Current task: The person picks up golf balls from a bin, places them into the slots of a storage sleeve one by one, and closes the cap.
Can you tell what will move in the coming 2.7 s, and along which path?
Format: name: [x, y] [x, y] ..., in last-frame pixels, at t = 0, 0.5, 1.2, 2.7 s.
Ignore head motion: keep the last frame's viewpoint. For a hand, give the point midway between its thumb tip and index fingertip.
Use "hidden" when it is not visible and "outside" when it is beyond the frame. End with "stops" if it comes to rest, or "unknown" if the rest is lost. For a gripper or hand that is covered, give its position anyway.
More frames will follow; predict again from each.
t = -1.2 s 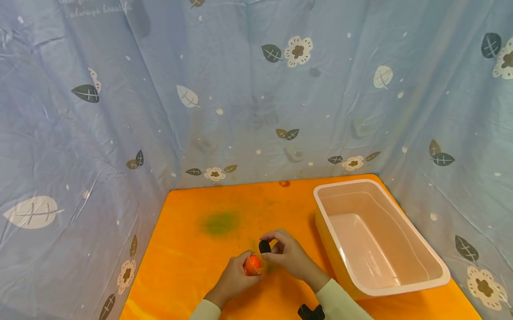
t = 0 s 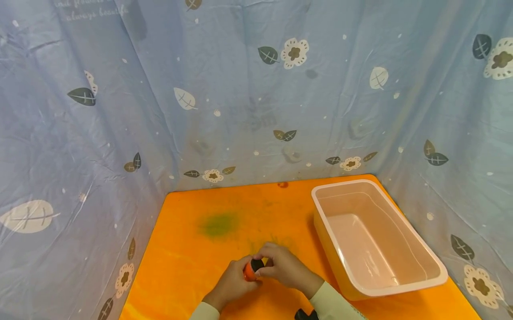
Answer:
black round cap: [257, 264] [259, 266] [257, 252] [260, 245]
clear storage sleeve with orange golf balls: [250, 272] [252, 273] [253, 261] [260, 253]
left hand: [264, 277] [264, 279] [267, 263] [273, 253]
right hand: [255, 271] [256, 274] [262, 251] [284, 258]

